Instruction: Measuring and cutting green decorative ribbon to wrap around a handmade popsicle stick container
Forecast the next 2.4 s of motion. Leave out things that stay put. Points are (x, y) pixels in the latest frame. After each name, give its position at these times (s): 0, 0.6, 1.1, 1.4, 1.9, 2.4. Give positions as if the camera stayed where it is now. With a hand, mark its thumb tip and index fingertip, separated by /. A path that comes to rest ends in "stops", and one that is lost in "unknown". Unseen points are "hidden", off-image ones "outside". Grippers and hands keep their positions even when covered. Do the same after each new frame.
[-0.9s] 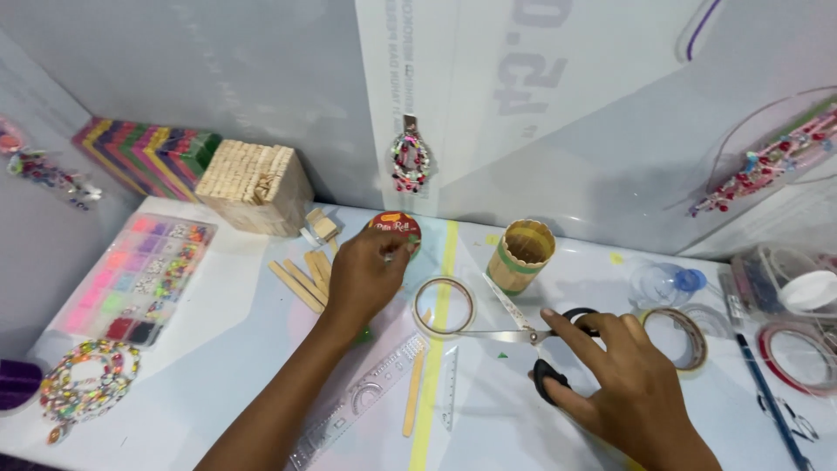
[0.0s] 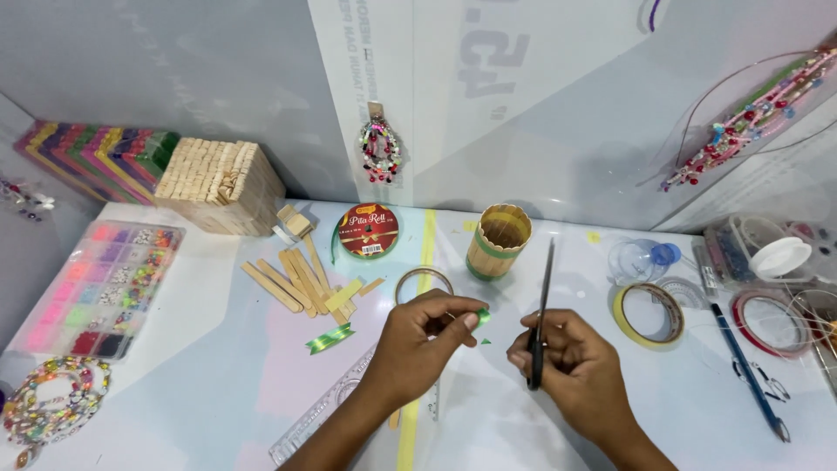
black-handled scissors: (540, 327) (547, 314) (550, 319) (519, 344) (500, 360) (498, 359)
short green ribbon piece: (480, 317) (490, 346) (489, 330) (463, 308) (456, 301) (456, 300)
left hand: (475, 319)/(486, 308) (500, 346)/(502, 313) (496, 337)/(486, 302) (468, 317)/(454, 279) (462, 310)/(446, 277) (463, 309)/(445, 278)
right hand: (514, 360)/(523, 327) (516, 344)/(529, 316) (517, 344)/(537, 316) (506, 367)/(506, 337) (494, 389)/(484, 364) (490, 387)/(480, 362)

